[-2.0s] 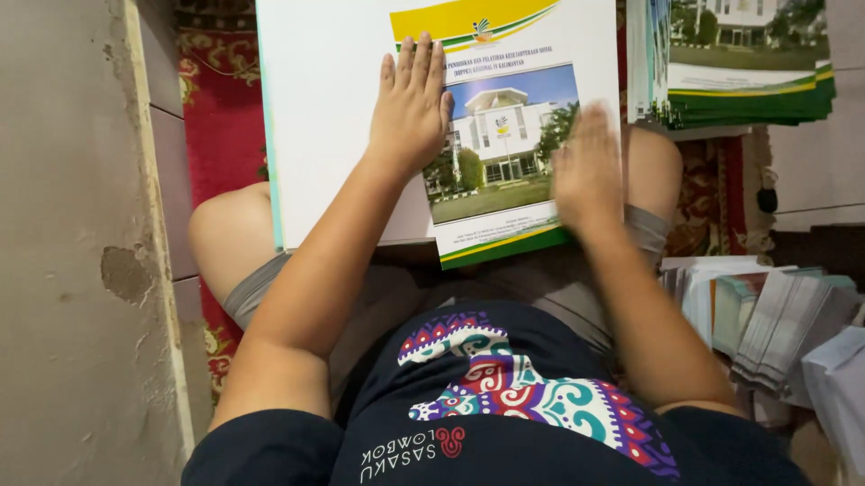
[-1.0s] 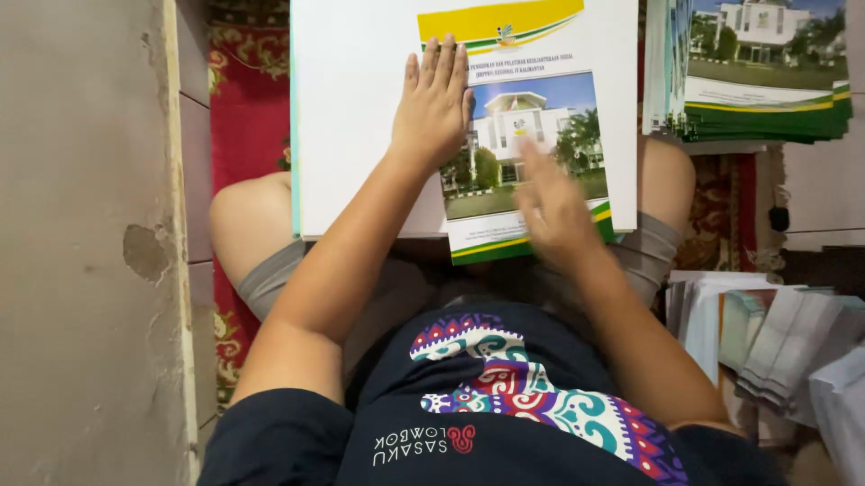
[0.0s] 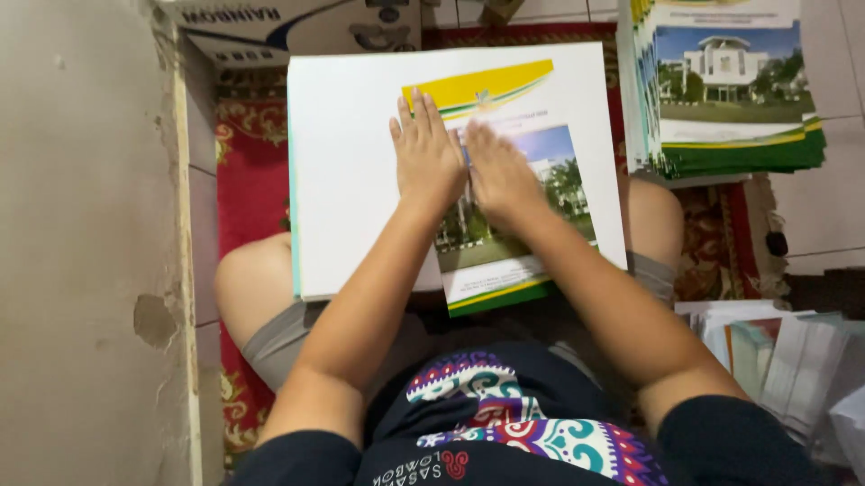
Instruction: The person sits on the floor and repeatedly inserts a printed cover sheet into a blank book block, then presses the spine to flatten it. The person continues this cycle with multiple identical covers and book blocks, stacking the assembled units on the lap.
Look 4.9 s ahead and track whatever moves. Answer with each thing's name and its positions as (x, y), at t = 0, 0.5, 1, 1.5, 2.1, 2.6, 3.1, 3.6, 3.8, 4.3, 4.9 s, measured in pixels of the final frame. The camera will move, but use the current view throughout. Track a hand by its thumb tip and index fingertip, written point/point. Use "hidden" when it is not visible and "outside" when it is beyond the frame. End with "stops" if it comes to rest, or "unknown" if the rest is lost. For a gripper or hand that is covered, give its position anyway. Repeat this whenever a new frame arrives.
yellow-green printed cover with building photo: (495, 182) (500, 178) (506, 184) (507, 185) (550, 160) (543, 160) (539, 162) (558, 142) (509, 145) (455, 174) (451, 163)
left hand: (453, 129)/(426, 96) (449, 132)/(424, 99) (450, 127)/(427, 82) (420, 188)/(418, 158) (471, 193)/(463, 140) (471, 198)/(464, 142) (468, 199)/(462, 142) (458, 181)/(460, 139) (430, 152)/(433, 113) (467, 160)/(468, 108) (440, 135)/(430, 95)
right hand: (477, 169)/(473, 129) (451, 113)/(451, 73) (611, 181)/(628, 149) (612, 257)/(601, 250) (638, 243)/(643, 212) (633, 244)/(635, 212) (654, 226)/(636, 207) (573, 172)/(547, 169) (533, 174)/(511, 174) (468, 215)/(467, 179) (447, 122)/(449, 78)

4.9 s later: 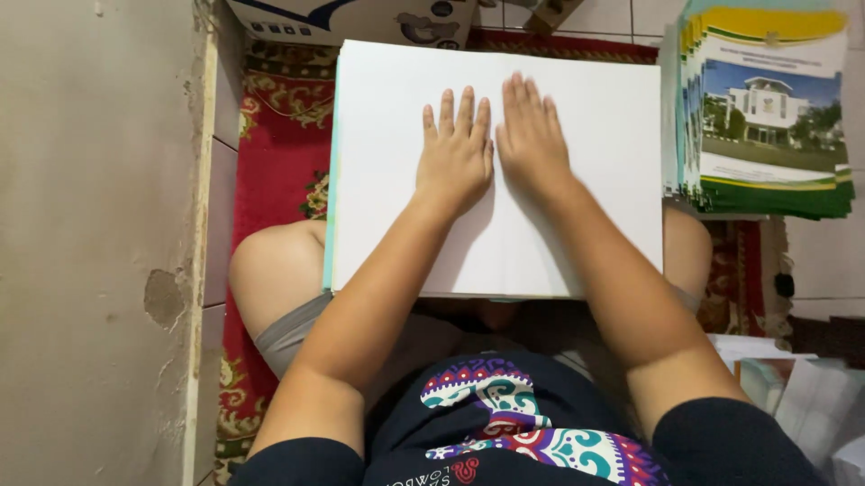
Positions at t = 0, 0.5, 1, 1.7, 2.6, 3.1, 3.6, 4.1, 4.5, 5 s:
left hand: (491, 143)/(486, 100) (490, 142)/(486, 101) (479, 145)/(481, 98) (482, 140)/(480, 98) (497, 150)/(483, 104) (547, 200)/(542, 158) (543, 106)/(534, 63) (514, 168)/(513, 119) (494, 165)/(492, 119) (502, 173)/(498, 126)
right hand: (501, 130)/(508, 86) (493, 200)/(501, 156) (490, 95)/(507, 51) (493, 220)/(497, 175) (597, 187)/(621, 153) (589, 183)/(619, 152) (591, 182)/(617, 154) (521, 232)/(536, 186) (493, 105)/(504, 63) (619, 151)/(657, 121)

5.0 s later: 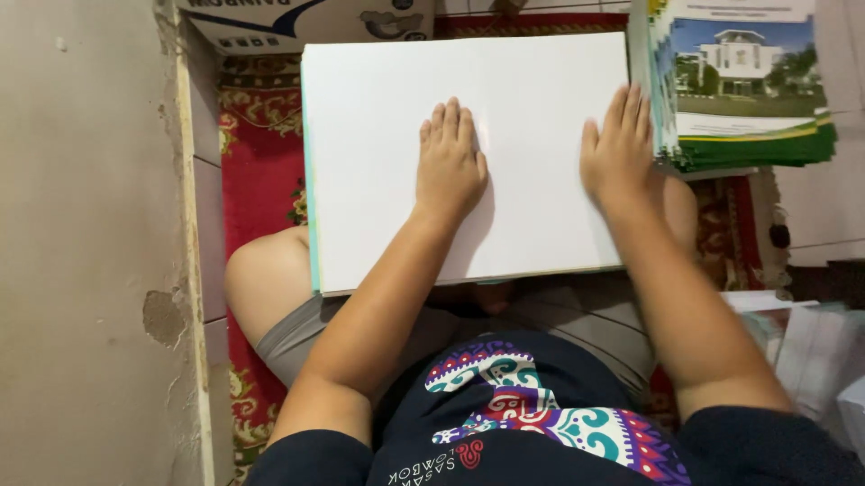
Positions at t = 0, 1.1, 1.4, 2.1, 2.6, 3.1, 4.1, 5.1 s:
yellow-green printed cover with building photo: (473, 162) (471, 152) (476, 156) (472, 155) (480, 152) (475, 162) (402, 161) (402, 161)
yellow-green printed cover with building photo: (746, 65) (746, 65) (746, 65) (746, 65) (767, 86) (707, 81) (571, 154) (568, 152)
left hand: (475, 155)/(465, 108) (511, 80)/(489, 38) (548, 198)/(540, 152) (523, 155)/(519, 126) (509, 138)/(518, 126) (501, 130)/(509, 114) (491, 162)/(487, 119) (490, 161)/(487, 117)
right hand: (588, 119)/(623, 85) (589, 149)/(630, 112) (588, 146)/(631, 111) (677, 190)/(682, 201) (680, 142)/(687, 139) (643, 185)/(652, 173) (656, 203)/(654, 178) (507, 192)/(517, 145)

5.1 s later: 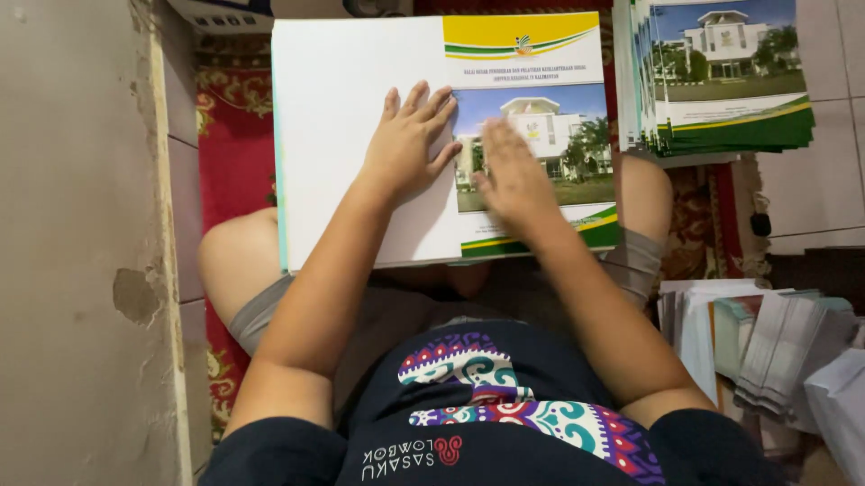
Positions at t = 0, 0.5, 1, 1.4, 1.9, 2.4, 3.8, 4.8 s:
left hand: (459, 144)/(456, 100) (483, 98)/(479, 57) (483, 100)/(477, 59) (515, 239)/(519, 196) (494, 52)/(480, 15) (485, 141)/(469, 97) stops
right hand: (477, 176)/(488, 129) (479, 180)/(492, 137) (533, 177)/(565, 129) (518, 179)/(532, 133) (517, 179)/(531, 133) (514, 177)/(531, 132) (606, 182)/(624, 156) (579, 177)/(604, 145)

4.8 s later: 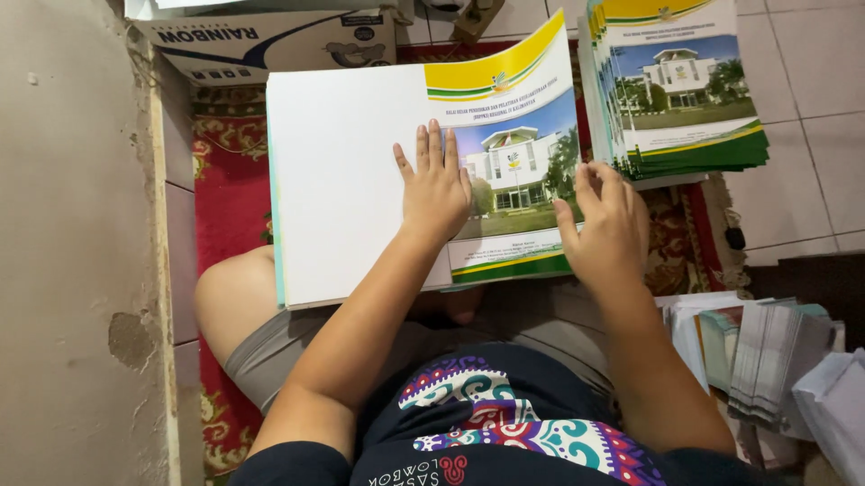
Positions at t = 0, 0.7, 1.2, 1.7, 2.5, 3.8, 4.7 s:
yellow-green printed cover with building photo: (506, 167) (488, 165) (486, 143) (441, 182) stops
left hand: (464, 172)/(450, 133) (460, 170)/(449, 130) (408, 152)/(405, 119) (424, 182)/(399, 120) (425, 146)/(420, 110) (423, 144)/(418, 108) (435, 158)/(425, 120)
right hand: (556, 201)/(577, 171) (547, 174)/(529, 162) (489, 213)/(488, 185) (444, 227)/(443, 186) (430, 120)/(430, 79) (446, 215)/(444, 172) (543, 132)/(565, 100)

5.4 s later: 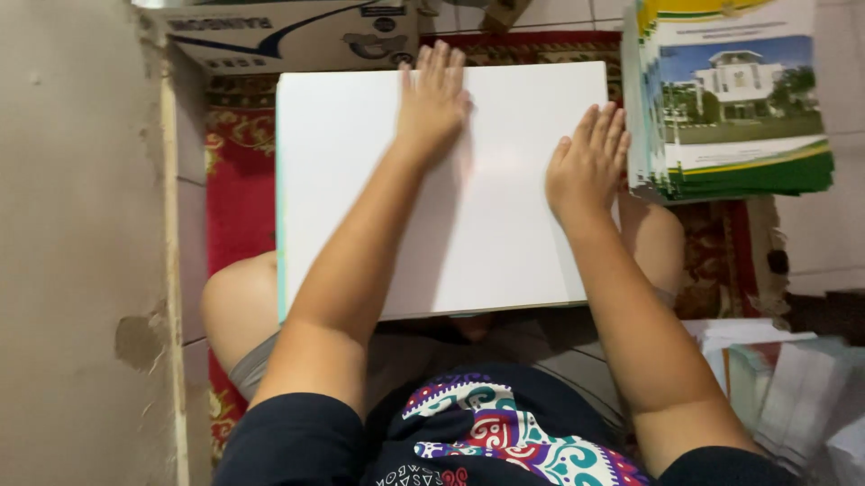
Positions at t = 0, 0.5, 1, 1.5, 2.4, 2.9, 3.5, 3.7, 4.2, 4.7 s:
yellow-green printed cover with building photo: (739, 89) (739, 89) (739, 89) (739, 89) (739, 89) (739, 89) (751, 125) stops
left hand: (467, 94)/(457, 54) (473, 209)/(466, 166) (452, 249)/(444, 205) (459, 245)/(444, 200) (470, 98)/(444, 60) stops
right hand: (564, 139)/(595, 106) (561, 140)/(593, 106) (454, 222)/(443, 177) (470, 112)/(477, 66) (552, 217)/(557, 179) (684, 201)/(685, 190) (679, 185)/(693, 175) (681, 184)/(691, 175) (673, 187)/(691, 175) (681, 180)/(681, 184)

